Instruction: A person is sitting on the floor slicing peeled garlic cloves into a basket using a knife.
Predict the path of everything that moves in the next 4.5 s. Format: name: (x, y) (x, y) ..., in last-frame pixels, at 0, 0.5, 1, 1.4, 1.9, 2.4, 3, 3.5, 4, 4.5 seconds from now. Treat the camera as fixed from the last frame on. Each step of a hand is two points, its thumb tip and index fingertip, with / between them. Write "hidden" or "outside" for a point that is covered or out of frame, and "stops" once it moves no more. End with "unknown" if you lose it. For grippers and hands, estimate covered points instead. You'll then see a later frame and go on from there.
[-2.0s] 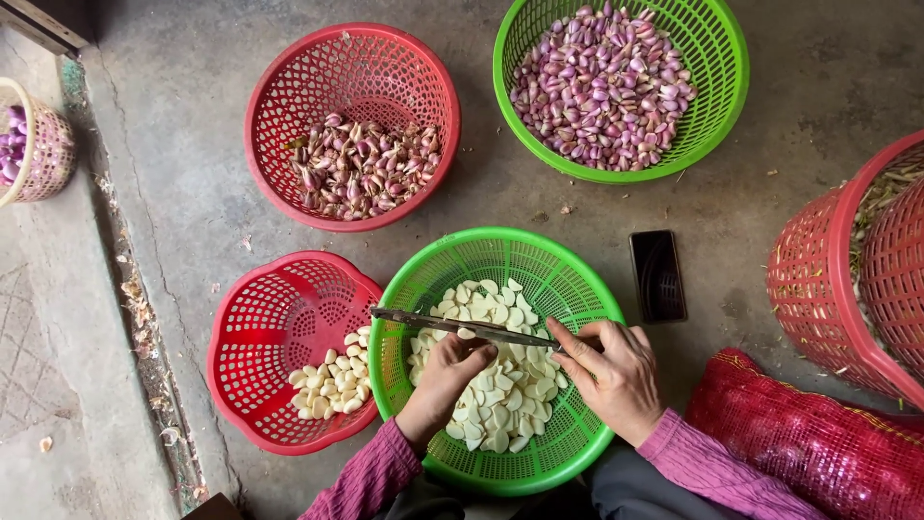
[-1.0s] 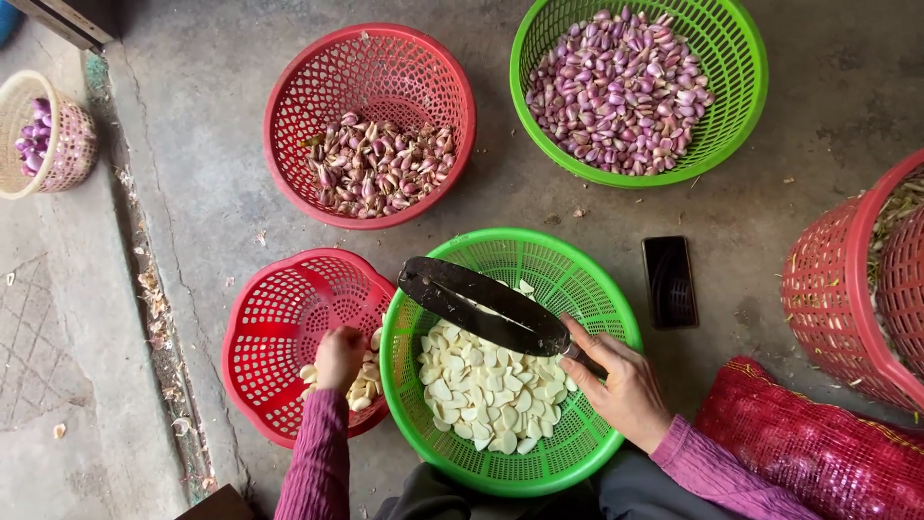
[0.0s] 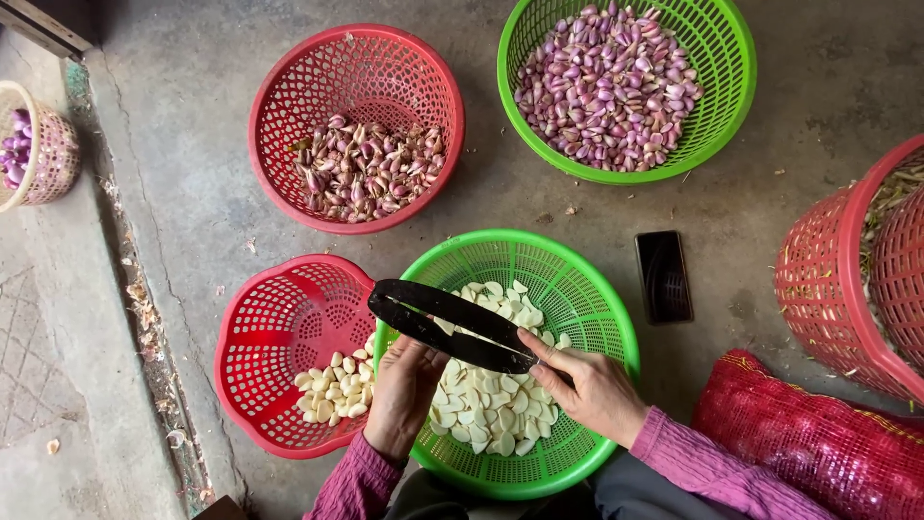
black slotted slicing knife: (456, 326) (463, 323) (465, 321) (478, 323) (469, 318) (451, 332) (466, 318) (465, 330) (468, 331) (466, 321)
peeled garlic clove: hidden hidden hidden hidden (332, 333) (434, 329) (456, 320) (453, 328) (461, 348) hidden
left hand: (425, 332)/(436, 324) (427, 332)/(446, 331) (431, 332)/(453, 327) (339, 331)/(339, 324) (328, 346)/(323, 329) (424, 336)/(427, 326) (395, 320)/(454, 309) (429, 334)/(436, 337) (470, 361)/(470, 366) (348, 359)/(343, 360)
right hand: (535, 369)/(522, 335) (539, 362)/(528, 328) (546, 359)/(535, 327) (563, 357)/(557, 319) (545, 369)/(539, 323) (532, 371)/(523, 332) (543, 362)/(536, 319) (542, 365)/(534, 326) (555, 360)/(545, 329) (551, 358)/(544, 317)

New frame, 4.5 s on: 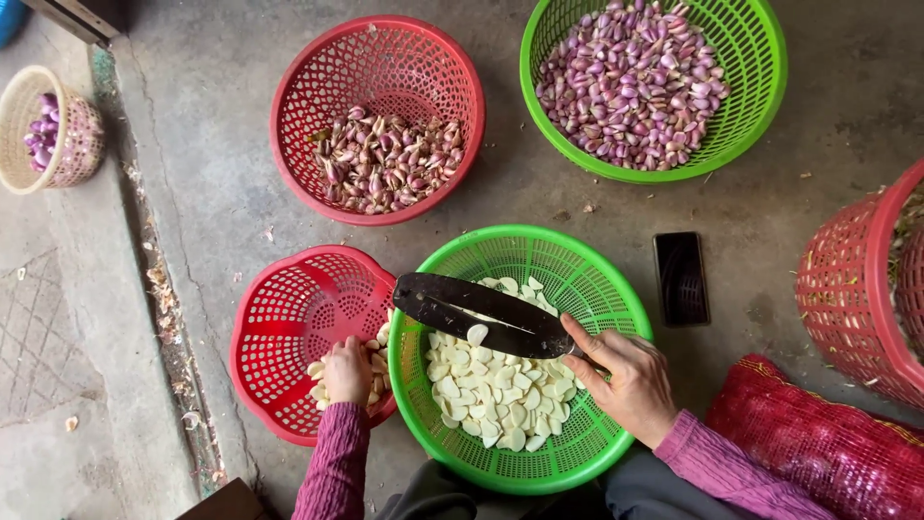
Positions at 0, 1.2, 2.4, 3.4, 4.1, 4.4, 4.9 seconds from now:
left hand: (362, 348)/(356, 349) (442, 327)/(449, 324) (377, 305)/(377, 298) (452, 336)/(463, 324) (451, 326)/(466, 321) (445, 324)/(456, 314) (336, 318)/(328, 301)
right hand: (569, 357)/(565, 316) (558, 358)/(555, 315) (585, 352)/(584, 314) (551, 365)/(544, 321) (560, 360)/(557, 318) (559, 362)/(555, 320) (585, 354)/(585, 313)

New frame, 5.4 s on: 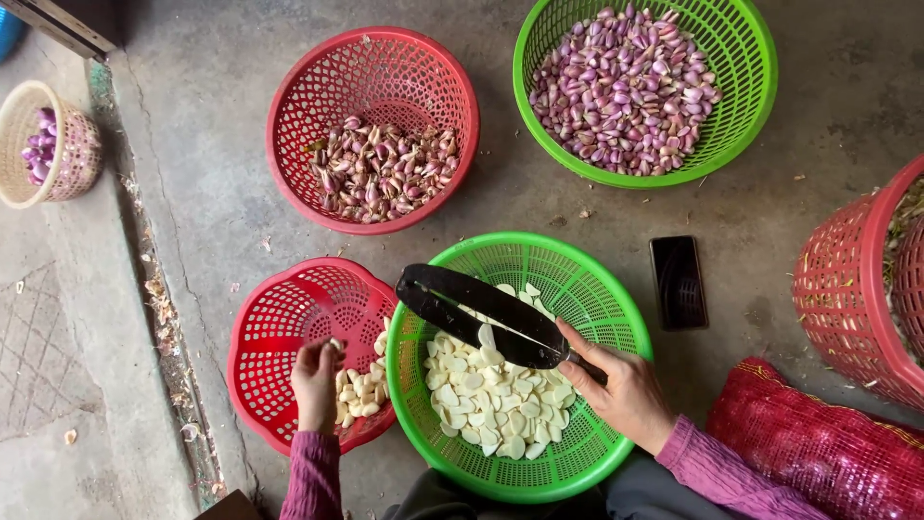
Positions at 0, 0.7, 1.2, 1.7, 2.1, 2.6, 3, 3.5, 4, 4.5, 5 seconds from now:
black slotted slicing knife: (484, 316) (460, 329) (467, 327) (475, 323) (478, 323) (478, 319) (480, 320) (492, 302) (487, 303) (455, 339) (465, 323)
peeled garlic clove: (336, 345) (447, 325) (453, 326) (463, 322) (466, 320) (474, 322) hidden hidden hidden hidden hidden
peeled garlic clove: hidden hidden hidden hidden hidden hidden hidden hidden (366, 334) (439, 337) (452, 322)
left hand: (331, 349)/(332, 340) (433, 328)/(434, 317) (440, 333)/(443, 319) (445, 334)/(454, 317) (444, 331)/(447, 310) (444, 331)/(461, 316) (505, 353)/(504, 323) (387, 355)/(388, 334) (349, 338)/(359, 313) (438, 336)/(429, 328) (440, 332)/(445, 317)
right hand: (566, 368)/(562, 322) (541, 373)/(532, 333) (547, 368)/(540, 329) (552, 365)/(548, 325) (553, 366)/(548, 324) (557, 362)/(556, 320) (564, 356)/(555, 322) (569, 356)/(570, 314) (554, 372)/(549, 326) (538, 380)/(531, 336) (549, 369)/(543, 323)

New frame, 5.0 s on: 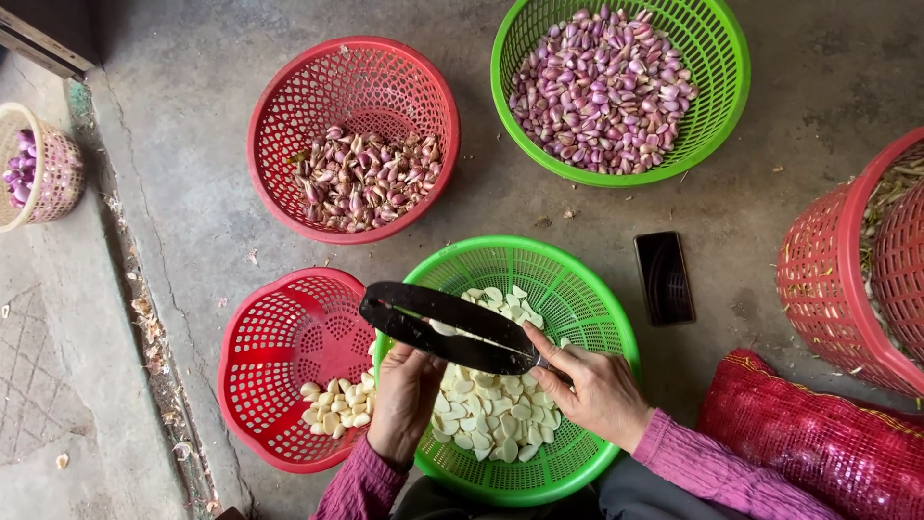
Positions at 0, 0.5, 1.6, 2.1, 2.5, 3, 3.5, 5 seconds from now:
black slotted slicing knife: (452, 328) (456, 320) (466, 323) (470, 322) (465, 323) (449, 323) (447, 321) (462, 329)
peeled garlic clove: hidden hidden hidden hidden hidden (400, 334) (442, 327) (446, 328)
left hand: (428, 338)/(433, 323) (429, 334)/(438, 323) (430, 333)/(445, 325) (315, 377)/(313, 368) (322, 396)/(319, 390) (390, 340)/(395, 324) (438, 348)/(442, 334) (417, 330)/(427, 322)
right hand: (536, 370)/(528, 324) (539, 363)/(533, 318) (546, 361)/(542, 319) (562, 356)/(554, 319) (552, 359)/(547, 320) (526, 370)/(515, 329) (526, 366)/(518, 322) (542, 366)/(535, 326)

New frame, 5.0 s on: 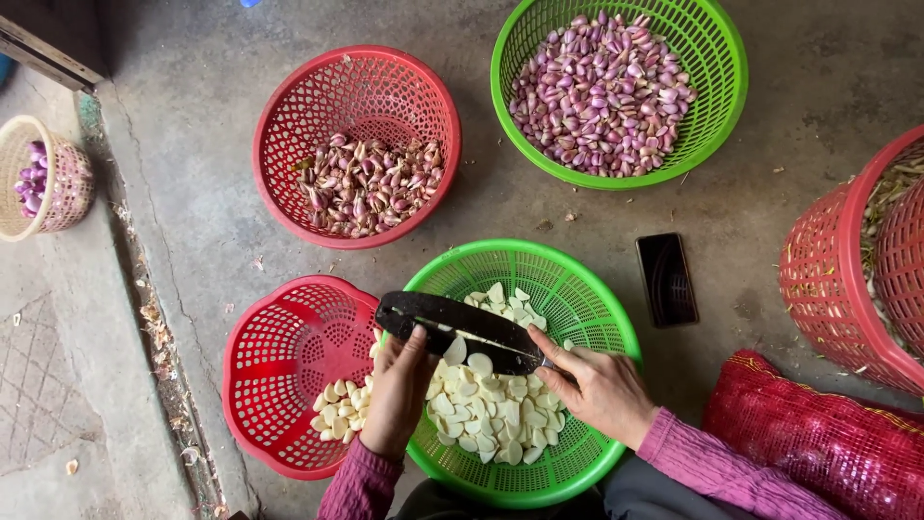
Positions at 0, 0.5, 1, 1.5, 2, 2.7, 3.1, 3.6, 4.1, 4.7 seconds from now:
peeled garlic clove: hidden hidden hidden hidden (435, 338) (442, 337) (447, 332) (453, 330) (458, 344) hidden
left hand: (417, 332)/(428, 324) (438, 338)/(459, 337) (333, 354)/(329, 345) (344, 384)/(339, 376) (421, 346)/(426, 337) (428, 348)/(430, 332) (413, 330)/(440, 323) (424, 344)/(438, 339) (440, 340)/(458, 341) (470, 373)/(464, 339)
right hand: (542, 369)/(534, 329) (547, 362)/(541, 325) (556, 364)/(548, 328) (547, 370)/(540, 327) (529, 377)/(518, 336) (534, 375)/(525, 337) (540, 373)/(531, 333) (542, 370)/(534, 330) (551, 362)/(542, 325) (556, 358)/(552, 322)

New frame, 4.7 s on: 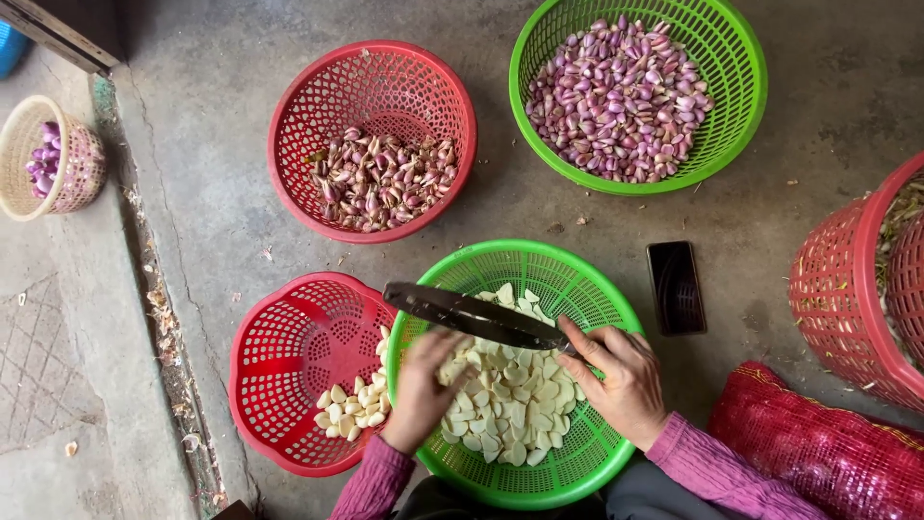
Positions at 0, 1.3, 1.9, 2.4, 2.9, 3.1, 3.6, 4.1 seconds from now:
black slotted slicing knife: (478, 318) (451, 331) (458, 326) (464, 325) (466, 334) (469, 330) (472, 330) (483, 313)
peeled garlic clove: hidden (387, 329) (448, 326) (453, 324) (456, 335) (460, 334) hidden hidden
left hand: (476, 369)/(470, 335) (406, 336)/(408, 323) (417, 324)/(443, 318) (438, 338)/(451, 324) (433, 338)/(441, 325) (437, 338)/(446, 321) (418, 342)/(413, 323) (377, 329)/(371, 331)
right hand: (564, 357)/(561, 320) (529, 374)/(516, 336) (537, 370)/(527, 331) (540, 366)/(533, 325) (542, 372)/(535, 333) (547, 367)/(539, 329) (561, 363)/(557, 327) (564, 363)/(564, 321)

